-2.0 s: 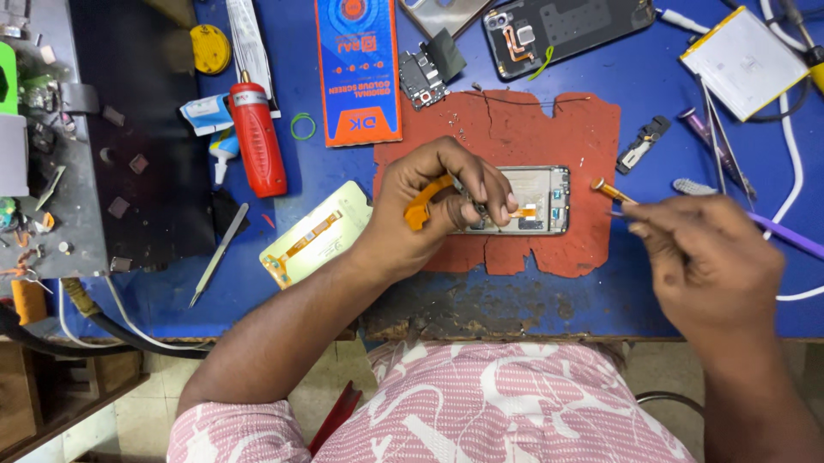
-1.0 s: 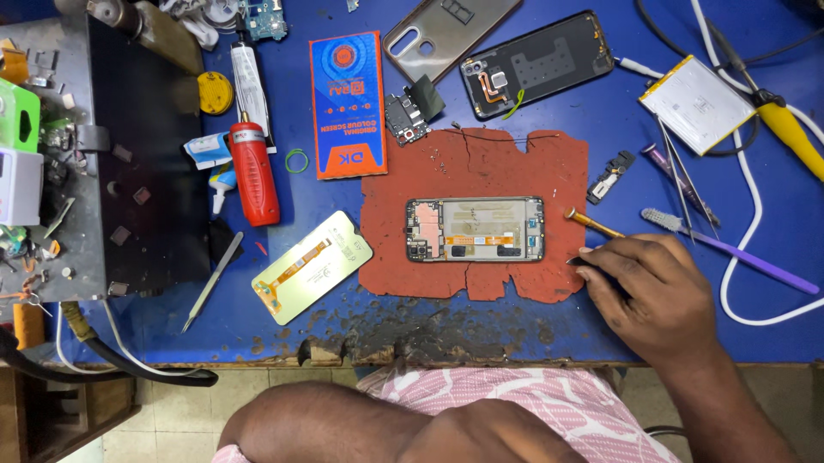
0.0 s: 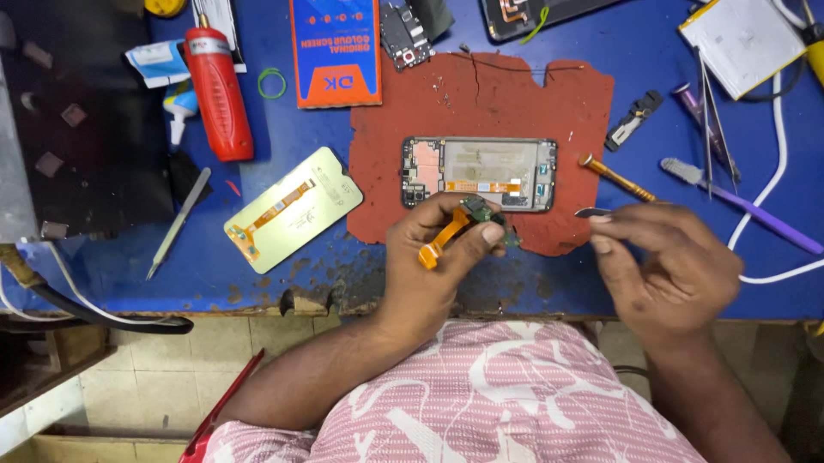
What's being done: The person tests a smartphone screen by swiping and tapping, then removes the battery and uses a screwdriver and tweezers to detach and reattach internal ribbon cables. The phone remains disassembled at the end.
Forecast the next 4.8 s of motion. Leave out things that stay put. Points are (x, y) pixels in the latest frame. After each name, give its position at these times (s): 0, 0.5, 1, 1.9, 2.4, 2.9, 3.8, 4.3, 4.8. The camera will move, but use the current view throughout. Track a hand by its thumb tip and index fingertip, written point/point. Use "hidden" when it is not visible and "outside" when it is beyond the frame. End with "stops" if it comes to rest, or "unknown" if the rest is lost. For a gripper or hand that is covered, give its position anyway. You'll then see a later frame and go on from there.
green circuit board with orange ribbon cable: (484, 215) (478, 217) (480, 250) (549, 201) (544, 173) (542, 174) (536, 179) (511, 201) (509, 200)
opened smartphone chassis: (479, 174) (479, 174) (479, 174) (486, 175) (489, 184) (487, 184) (479, 184) (452, 194) (450, 195)
left hand: (492, 234)/(488, 221) (488, 238)/(485, 217) (438, 240)/(468, 220) (475, 211)/(479, 139) (481, 233)/(490, 147) (479, 230)/(487, 147) (470, 230)/(478, 145) (435, 243)/(459, 152) (432, 239)/(458, 156)
right hand: (592, 230)/(601, 220) (518, 244)/(518, 220) (515, 264)/(518, 252) (545, 238)/(560, 224) (540, 215)/(549, 193) (538, 219)/(543, 191) (537, 219)/(536, 195) (528, 243)/(513, 227) (521, 253)/(503, 233)

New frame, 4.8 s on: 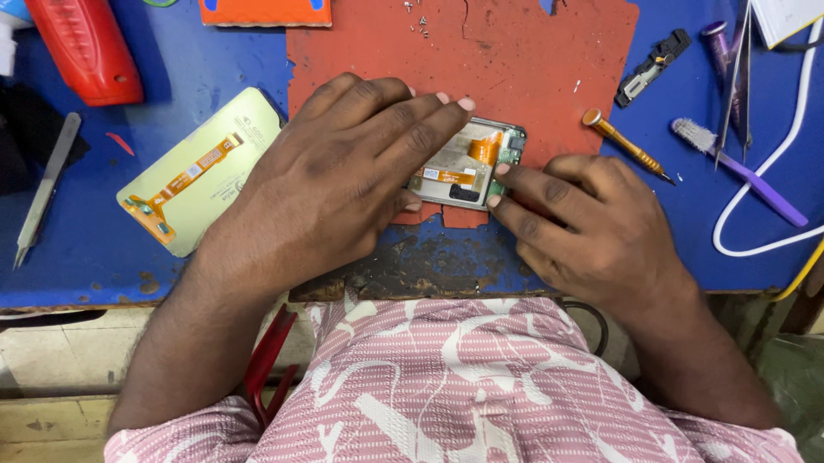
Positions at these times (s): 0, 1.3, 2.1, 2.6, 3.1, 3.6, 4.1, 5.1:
green circuit board with orange ribbon cable: (506, 159) (486, 185) (484, 185) (484, 185) (477, 201) stops
opened smartphone chassis: (443, 156) (412, 154) (409, 160) (408, 160) (404, 162) (390, 160) stops
left hand: (415, 211)/(460, 105) (456, 219)/(418, 160) (421, 203)/(370, 152) (428, 208)/(375, 142) (426, 212)/(379, 139) (420, 209)/(382, 147) (417, 210)/(379, 151) (411, 215)/(381, 154)
right hand: (516, 225)/(500, 203) (498, 230)/(509, 225) (502, 238)/(500, 227) (505, 238)/(490, 218) (530, 189)/(523, 175) (412, 151)/(369, 129) (388, 144)/(348, 126) (427, 153)/(364, 134)

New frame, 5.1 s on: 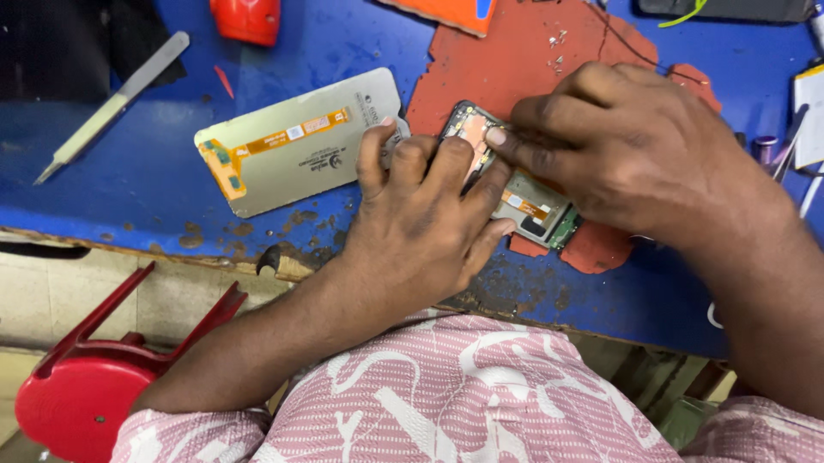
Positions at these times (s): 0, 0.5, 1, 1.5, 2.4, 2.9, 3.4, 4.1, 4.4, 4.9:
left hand: (507, 228)/(502, 163) (511, 227)/(502, 165) (509, 229)/(498, 164) (508, 230)/(499, 172) (512, 219)/(509, 162) (503, 222)/(502, 163) (502, 224)/(496, 172) (491, 215)/(488, 172) (486, 207)/(488, 164) (475, 197)/(479, 147)
right hand: (552, 176)/(506, 141) (546, 155)/(509, 135) (525, 166)/(502, 138) (536, 177)/(506, 147) (549, 181)/(519, 146) (522, 145)/(514, 125) (546, 169)/(541, 150) (535, 147)/(552, 126) (514, 144)/(534, 134) (515, 173)/(523, 151)

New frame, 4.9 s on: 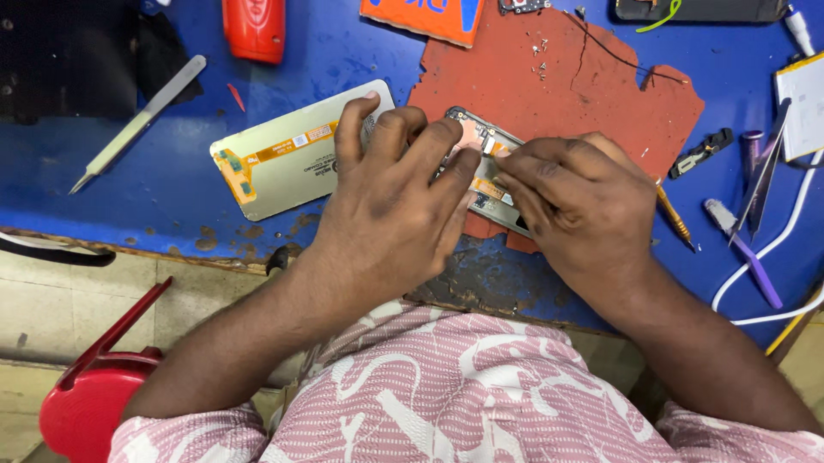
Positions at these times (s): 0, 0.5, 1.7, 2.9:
left hand: (466, 200)/(466, 152) (467, 204)/(478, 158) (464, 199)/(481, 146) (470, 207)/(485, 158)
right hand: (503, 176)/(508, 155) (507, 176)/(505, 159) (525, 180)/(522, 158) (520, 188)/(511, 158)

